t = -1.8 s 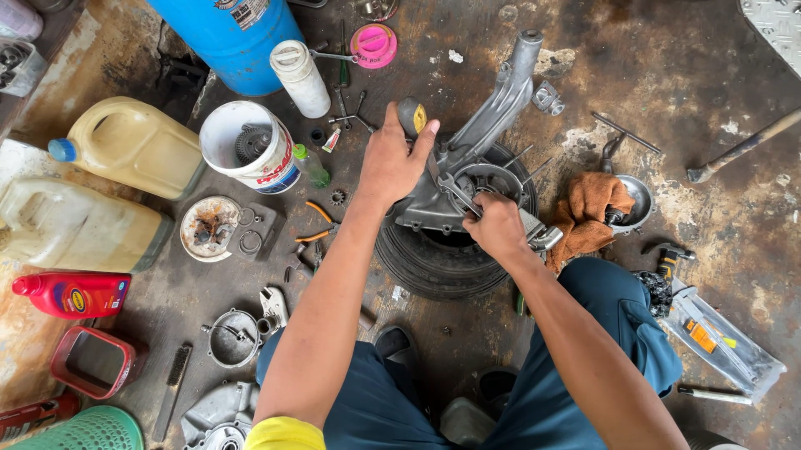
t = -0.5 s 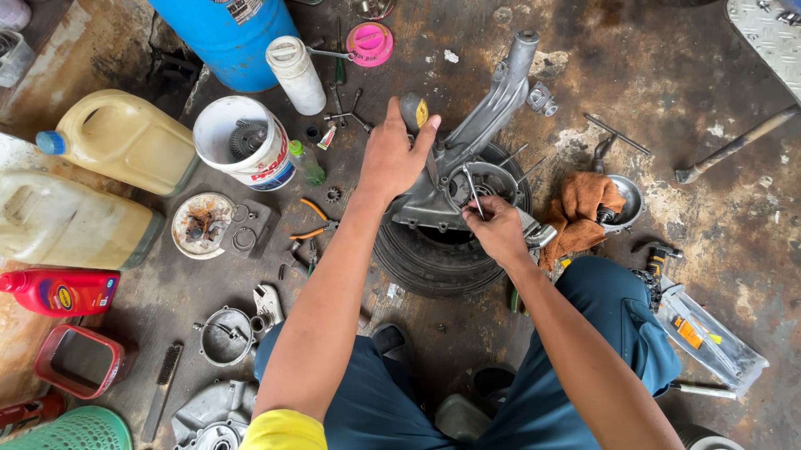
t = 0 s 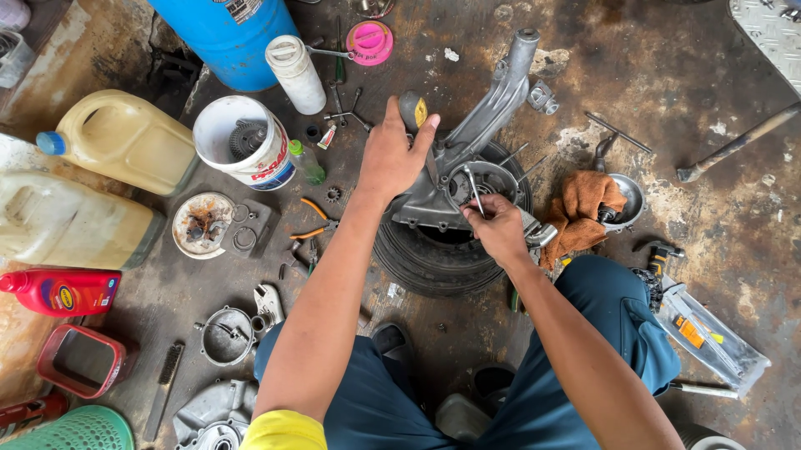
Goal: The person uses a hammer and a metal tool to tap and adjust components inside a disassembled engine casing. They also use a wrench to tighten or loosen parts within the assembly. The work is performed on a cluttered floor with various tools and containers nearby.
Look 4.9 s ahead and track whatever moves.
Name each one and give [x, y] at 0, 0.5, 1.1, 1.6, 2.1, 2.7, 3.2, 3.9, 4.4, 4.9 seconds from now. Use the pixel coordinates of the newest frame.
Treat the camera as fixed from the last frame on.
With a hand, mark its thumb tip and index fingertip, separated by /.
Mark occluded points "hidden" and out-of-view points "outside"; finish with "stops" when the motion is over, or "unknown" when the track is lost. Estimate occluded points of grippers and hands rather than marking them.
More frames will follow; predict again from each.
screwdriver with black and yellow handle: [419, 127] [419, 128] [418, 128] [419, 124] [415, 130] [412, 129] [413, 125] [410, 123] [405, 125] [405, 114]
steel wrench: [476, 195] [478, 196] [471, 198] [480, 189] [440, 322] [433, 329] [445, 277] [472, 203] [470, 180] [463, 176]
left hand: [433, 120]/[408, 110] [432, 121]/[404, 107] [431, 121]/[402, 108] [434, 118]/[400, 101] [430, 127]/[402, 113] [429, 126]/[404, 114] [428, 124]/[403, 106] [423, 121]/[407, 83] [418, 104]/[413, 104] [420, 92]/[421, 93]
right hand: [469, 213]/[472, 204] [471, 214]/[465, 208] [471, 214]/[467, 205] [475, 207]/[473, 200] [449, 333]/[455, 328] [449, 331]/[445, 328] [460, 286]/[465, 288] [475, 215]/[474, 201] [482, 176]/[477, 178] [470, 180]/[466, 179]

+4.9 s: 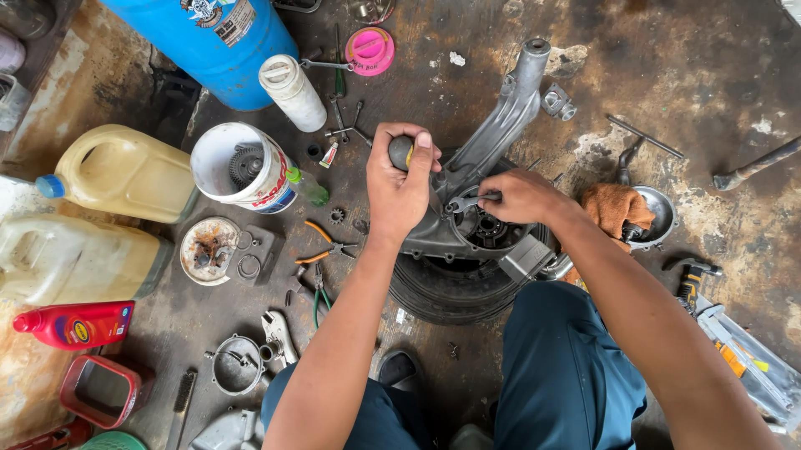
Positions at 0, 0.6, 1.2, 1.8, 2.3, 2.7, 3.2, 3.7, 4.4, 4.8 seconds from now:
left hand: [423, 136]/[425, 137] [429, 134]/[431, 139] [433, 130]/[435, 136] [420, 129]/[433, 142] [408, 137]/[426, 155] [407, 143]/[426, 160] [399, 137]/[423, 161] stops
right hand: [486, 205]/[483, 201] [479, 213]/[482, 210] [474, 210]/[484, 208] [477, 212]/[499, 209] [478, 210]/[502, 212] [478, 210]/[503, 211] [479, 215]/[501, 214] stops

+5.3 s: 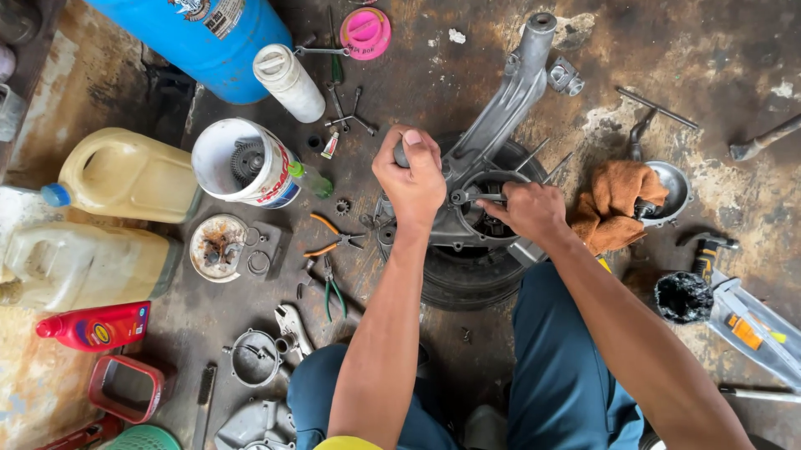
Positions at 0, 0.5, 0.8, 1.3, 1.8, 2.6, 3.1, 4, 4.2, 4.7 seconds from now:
screwdriver with black and yellow handle: [411, 160] [413, 160] [416, 161] [419, 165] [417, 166] [418, 179] [412, 181] [420, 173] [416, 172] [412, 166]
steel wrench: [488, 196] [489, 200] [489, 202] [490, 205] [489, 209] [493, 214] [500, 202] [501, 194] [501, 195] [491, 187]
left hand: [408, 132]/[434, 155] [414, 132]/[438, 154] [418, 134]/[440, 155] [418, 136]/[442, 160] [412, 135]/[440, 161] [423, 149]/[445, 177] [414, 151]/[438, 186] [420, 140]/[444, 162] [414, 140]/[440, 161] [416, 134]/[442, 161]
right hand: [484, 204]/[511, 204] [485, 206]/[513, 207] [483, 209]/[512, 210] [482, 210]/[514, 218] [483, 207]/[511, 227] [481, 218]/[513, 235] [498, 205]/[520, 218] [507, 199]/[518, 196] [505, 200]/[516, 193] [493, 192]/[505, 186]

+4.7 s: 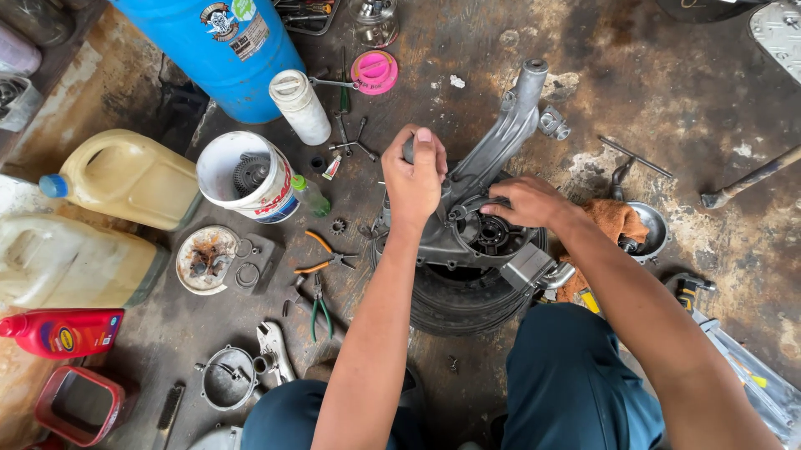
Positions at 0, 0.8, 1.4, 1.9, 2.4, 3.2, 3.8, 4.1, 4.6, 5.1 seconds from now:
screwdriver with black and yellow handle: [416, 159] [412, 160] [410, 160] [417, 161] [418, 157] [413, 161] [413, 185] [408, 174] [415, 160] [414, 157]
left hand: [422, 130]/[442, 158] [416, 131]/[438, 156] [412, 133]/[432, 156] [410, 129]/[432, 152] [412, 125]/[433, 150] [403, 130]/[424, 152] [406, 157]/[427, 179] [409, 148]/[428, 173] [422, 139]/[440, 153] [417, 137]/[435, 161]
right hand: [485, 208]/[496, 205] [475, 206]/[494, 194] [472, 209]/[489, 186] [469, 210]/[490, 187] [471, 210]/[492, 188] [470, 207]/[491, 193] [473, 216]/[494, 199] stops

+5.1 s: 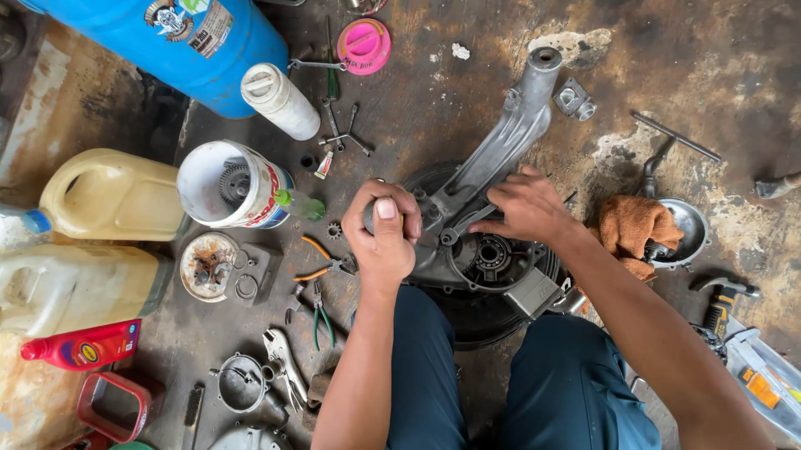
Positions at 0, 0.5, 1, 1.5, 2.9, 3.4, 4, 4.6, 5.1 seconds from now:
steel wrench: [474, 219] [475, 216] [477, 221] [477, 218] [479, 221] [483, 216] [482, 241] stops
right hand: [468, 228]/[501, 208] [463, 226]/[506, 209] [466, 228]/[507, 211] [465, 229]/[508, 212] [468, 232]/[506, 212] [475, 226]/[509, 207] [496, 244]/[496, 233] [494, 246]/[502, 236] [490, 245]/[506, 240]

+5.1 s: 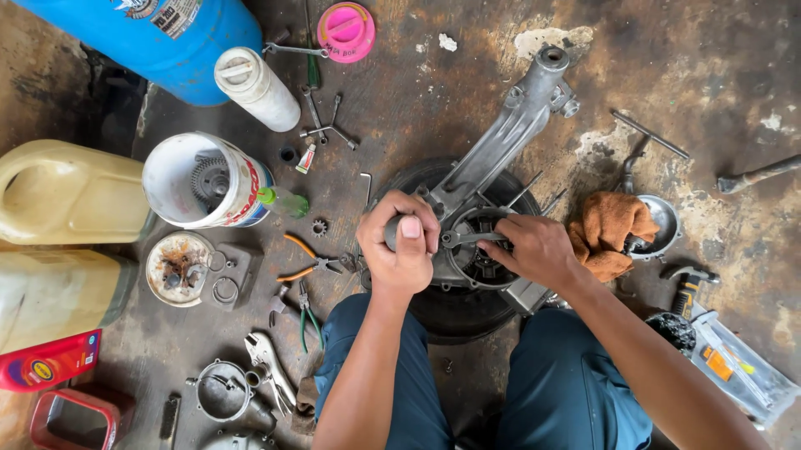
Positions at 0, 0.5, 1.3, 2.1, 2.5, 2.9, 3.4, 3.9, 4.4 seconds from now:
screwdriver with black and yellow handle: [403, 233] [404, 233] [415, 229] [425, 225] [428, 223] [403, 245] [400, 269] [399, 260] [406, 260]
steel wrench: [479, 238] [481, 237] [481, 239] [483, 243] [481, 240] [485, 236] [492, 225] [487, 237] [485, 236]
grey aluminium engine casing: [474, 209] [474, 209] [477, 206] [484, 203] [481, 197] [485, 212] [495, 228] [496, 231] [503, 233]
left hand: [411, 217]/[434, 234] [412, 218]/[433, 235] [422, 207]/[444, 232] [437, 197]/[451, 223] [440, 198]/[459, 221] [399, 228]/[423, 241] [413, 257]/[423, 258] [402, 250]/[422, 248] [416, 256]/[432, 249]
right hand: [487, 241]/[502, 235] [485, 241]/[501, 235] [470, 245]/[504, 237] [470, 247]/[506, 244] [465, 247]/[506, 248] [470, 244]/[509, 239] [480, 233]/[516, 232] [478, 243]/[506, 236] [475, 243]/[506, 242]

